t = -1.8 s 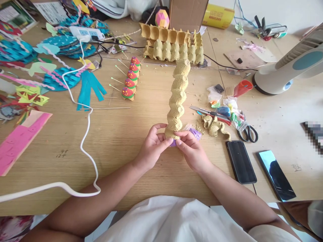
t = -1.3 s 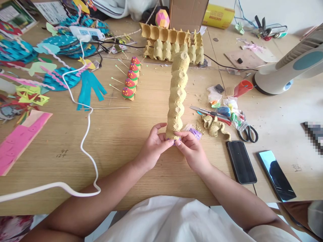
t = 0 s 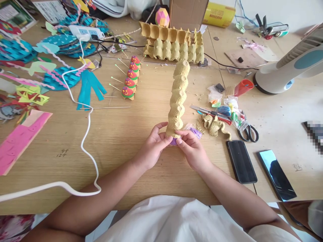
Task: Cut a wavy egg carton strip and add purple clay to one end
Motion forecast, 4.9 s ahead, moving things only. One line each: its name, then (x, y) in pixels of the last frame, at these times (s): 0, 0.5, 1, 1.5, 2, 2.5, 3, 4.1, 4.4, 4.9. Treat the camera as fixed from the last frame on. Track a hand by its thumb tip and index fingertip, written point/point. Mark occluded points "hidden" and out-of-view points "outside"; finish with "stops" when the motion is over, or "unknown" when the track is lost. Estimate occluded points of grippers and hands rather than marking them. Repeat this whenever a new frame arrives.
wavy egg carton strip with purple clay tip: (178, 101) (179, 101) (178, 100) (177, 102) (179, 103) (181, 97) (179, 100) (182, 96) stops
left hand: (172, 135)/(169, 124) (174, 136)/(169, 124) (172, 136)/(168, 125) (172, 136)/(168, 124) (173, 137)/(168, 125) (175, 140)/(169, 128) (173, 138)/(168, 126) (175, 140)/(170, 127) stops
right hand: (177, 139)/(176, 133) (178, 140)/(178, 135) (178, 139)/(178, 134) (180, 138)/(178, 133) (180, 139)/(179, 134) (177, 143)/(180, 137) stops

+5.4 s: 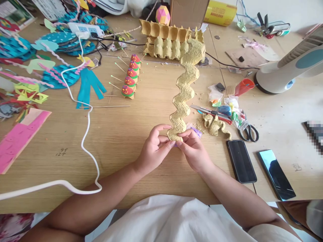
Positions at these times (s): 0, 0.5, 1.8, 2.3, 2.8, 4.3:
wavy egg carton strip with purple clay tip: (184, 93) (179, 99) (180, 98) (180, 100) (175, 114) (178, 114)
left hand: (175, 141)/(170, 128) (174, 139)/(168, 126) (174, 138)/(169, 127) (174, 139)/(169, 127) (168, 130)/(167, 121) (172, 137)/(164, 127)
right hand: (177, 142)/(181, 137) (179, 140)/(180, 135) (177, 145)/(180, 135) (176, 144)/(179, 135) (183, 134)/(180, 128) (182, 136)/(182, 130)

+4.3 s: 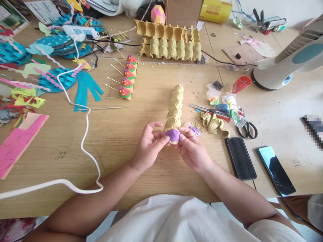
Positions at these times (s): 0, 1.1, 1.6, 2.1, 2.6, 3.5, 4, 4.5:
wavy egg carton strip with purple clay tip: (175, 114) (175, 112) (173, 112) (172, 112) (174, 110) (175, 107) (174, 104) (173, 100)
right hand: (180, 136)/(180, 130) (181, 135)/(185, 130) (173, 143)/(180, 130) (176, 139)/(180, 130) (179, 136)/(178, 131) (180, 135)/(180, 133) (180, 138)/(180, 135) (179, 138)/(179, 136)

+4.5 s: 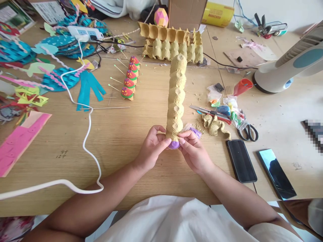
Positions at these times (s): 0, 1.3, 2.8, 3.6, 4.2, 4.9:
wavy egg carton strip with purple clay tip: (176, 101) (174, 99) (174, 91) (176, 88) (180, 88) (174, 91)
left hand: (171, 138)/(165, 132) (170, 134)/(173, 130) stops
right hand: (180, 139)/(180, 137) (187, 135)/(187, 133) (180, 139)/(180, 134) (178, 141)/(181, 135) (178, 143)/(179, 136) (175, 142)/(179, 134)

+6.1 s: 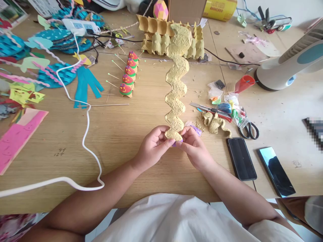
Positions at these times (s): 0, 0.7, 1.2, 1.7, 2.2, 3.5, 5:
wavy egg carton strip with purple clay tip: (177, 87) (176, 91) (174, 93) (176, 92) (179, 92) (176, 95) (174, 113)
left hand: (175, 139)/(173, 130) (175, 138)/(173, 131) (173, 137)/(172, 129) (174, 138)/(173, 130) (174, 138)/(172, 131) (174, 138)/(171, 131) (169, 132)/(174, 125)
right hand: (175, 143)/(182, 135) (177, 140)/(185, 137) (179, 138)/(186, 136) (178, 140)/(186, 141) (178, 142)/(187, 142) (178, 141)/(186, 143) (183, 134)/(186, 134)

